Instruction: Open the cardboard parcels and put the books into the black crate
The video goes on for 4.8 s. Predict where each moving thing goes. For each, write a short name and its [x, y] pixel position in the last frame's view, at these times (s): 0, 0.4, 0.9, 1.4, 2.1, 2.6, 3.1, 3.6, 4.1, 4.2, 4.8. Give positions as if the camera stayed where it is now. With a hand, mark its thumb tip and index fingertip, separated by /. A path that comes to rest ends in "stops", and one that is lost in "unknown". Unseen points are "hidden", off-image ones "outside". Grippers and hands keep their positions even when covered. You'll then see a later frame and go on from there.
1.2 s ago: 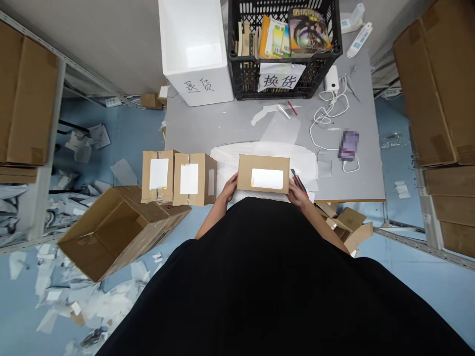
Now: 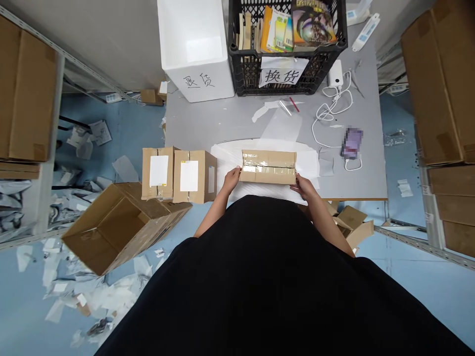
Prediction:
red and black utility knife: [300, 183] [300, 181] [308, 178] [263, 166] [252, 162] [259, 164] [292, 167] [317, 170] [323, 174] [324, 174] [330, 174]
left hand: [239, 166]/[245, 172] [247, 170]/[243, 163] [249, 171]/[248, 155] [250, 172]/[248, 154] [250, 173]/[248, 154] [250, 173]/[248, 154] [249, 173]/[248, 154] [250, 173]/[247, 154] [250, 173]/[247, 155] [252, 173]/[248, 155] [284, 184]/[281, 156]
right hand: [294, 175]/[292, 177] [297, 182]/[301, 179] [310, 177]/[310, 176] [269, 169]/[260, 162] [261, 167]/[254, 162] [265, 168]/[259, 163] [294, 169]/[287, 165] [311, 173]/[302, 166] [318, 176]/[311, 169] [316, 176]/[310, 170] [306, 172]/[303, 162]

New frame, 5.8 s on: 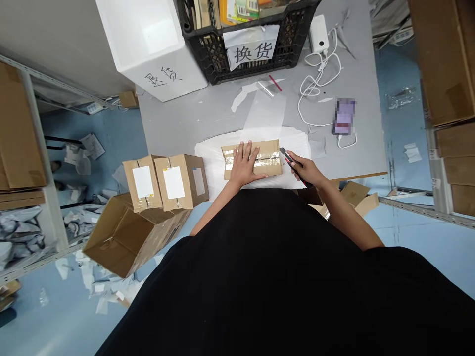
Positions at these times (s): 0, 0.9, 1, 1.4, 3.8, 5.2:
red and black utility knife: [294, 167] [296, 181] [305, 178] [292, 169] stops
left hand: [269, 177]/[260, 148] [270, 176]/[260, 147] [269, 175]/[261, 148] [233, 151]/[228, 141] [220, 141]/[229, 143] [249, 170]/[231, 151]
right hand: [289, 163]/[287, 152] [294, 180]/[290, 167] [300, 177]/[303, 164] [290, 173]/[294, 160] [275, 169]/[273, 161] [292, 173]/[294, 168]

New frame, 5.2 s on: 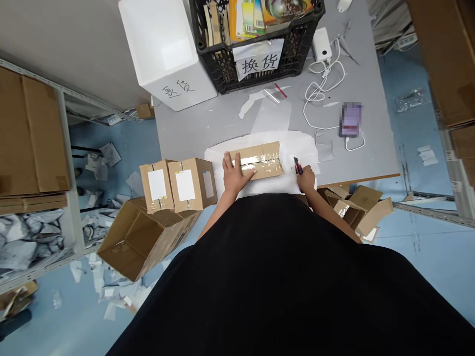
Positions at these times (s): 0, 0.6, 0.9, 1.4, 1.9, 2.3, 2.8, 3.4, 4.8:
small taped cardboard parcel with white labels: [255, 162] [254, 162] [253, 162] [253, 162] [252, 164] [252, 164] [253, 163] [255, 163] [257, 172]
red and black utility knife: [299, 171] [295, 167] [295, 167] [294, 170] [295, 177] [294, 183] [302, 179] [283, 184] [283, 184]
left hand: [257, 172]/[238, 154] [264, 176]/[249, 155] [265, 175]/[249, 156] [266, 176]/[250, 156] [266, 177]/[250, 156] [265, 176]/[249, 156] [257, 174]/[246, 156] [229, 173]/[230, 167] [233, 178]/[234, 178]
right hand: [298, 176]/[301, 170] [289, 165]/[288, 153] [289, 165]/[287, 153] [288, 170]/[284, 159] [291, 177]/[285, 167] [293, 181]/[287, 171] [305, 178]/[306, 167] [284, 169]/[283, 163] [282, 173]/[280, 173]

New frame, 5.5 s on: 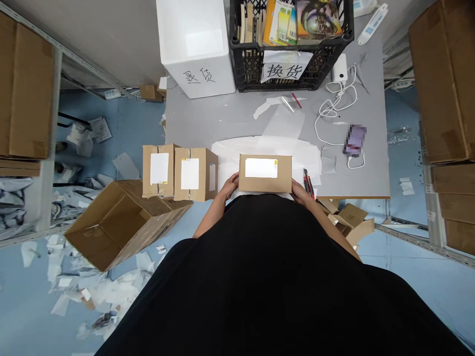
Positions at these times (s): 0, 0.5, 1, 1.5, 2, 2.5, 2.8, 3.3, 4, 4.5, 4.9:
red and black utility knife: [308, 184] [308, 184] [308, 184] [308, 180] [311, 179] [252, 168] [230, 170] [230, 167] [289, 167] [313, 171] [326, 174]
left hand: [243, 183]/[244, 173] [240, 165]/[239, 170] [243, 165]/[248, 165] [239, 165]/[245, 167] [242, 167]/[244, 162] [250, 172]/[241, 150] [249, 173]/[249, 155] [251, 172]/[249, 155] [251, 173]/[249, 155] [252, 172]/[249, 155] [271, 177]/[263, 155]
right hand: [284, 180]/[279, 177] [292, 174]/[291, 173] [290, 167]/[292, 172] [305, 187]/[313, 186] [312, 186]/[315, 182] [278, 168]/[275, 163] [260, 165]/[257, 161] [261, 165]/[256, 161] [298, 172]/[291, 166] [315, 175]/[312, 169] [309, 177]/[311, 166]

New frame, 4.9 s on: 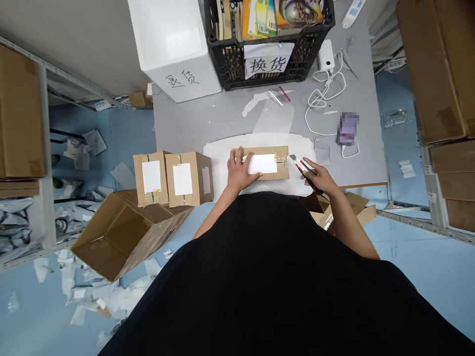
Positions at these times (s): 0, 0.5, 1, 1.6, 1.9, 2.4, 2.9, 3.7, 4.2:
red and black utility knife: [305, 171] [304, 173] [302, 174] [303, 184] [307, 178] [298, 174] hidden hidden [302, 178]
left hand: [263, 175]/[253, 154] [270, 179]/[257, 153] [271, 180]/[257, 153] [271, 180]/[257, 153] [261, 167]/[249, 151] [228, 146]/[238, 151] [235, 156]/[239, 160] [244, 173]/[244, 174] [239, 138]/[243, 141]
right hand: [301, 171]/[303, 160] [299, 171]/[298, 160] [298, 175]/[297, 164] [302, 188]/[300, 176] [305, 183]/[310, 169] [293, 183]/[296, 170] [284, 157]/[284, 149] [274, 148]/[271, 139] unknown

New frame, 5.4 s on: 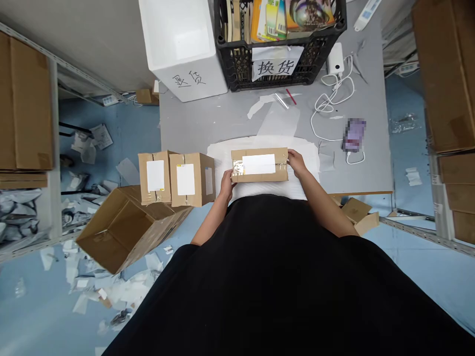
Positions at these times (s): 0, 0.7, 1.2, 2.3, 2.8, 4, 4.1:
red and black utility knife: hidden [296, 182] [302, 178] [302, 174] [302, 176] [310, 183] [304, 182]
left hand: [231, 170]/[235, 171] [275, 178]/[265, 156] [276, 179]/[265, 157] [275, 182]/[265, 156] [273, 182]/[262, 155] [270, 181]/[260, 160] [266, 181]/[256, 163]
right hand: [287, 157]/[284, 154] [297, 180]/[301, 182] [299, 172]/[298, 177] [295, 168]/[295, 169] [294, 170]/[292, 172] [306, 182]/[305, 184] [303, 182]/[303, 183]

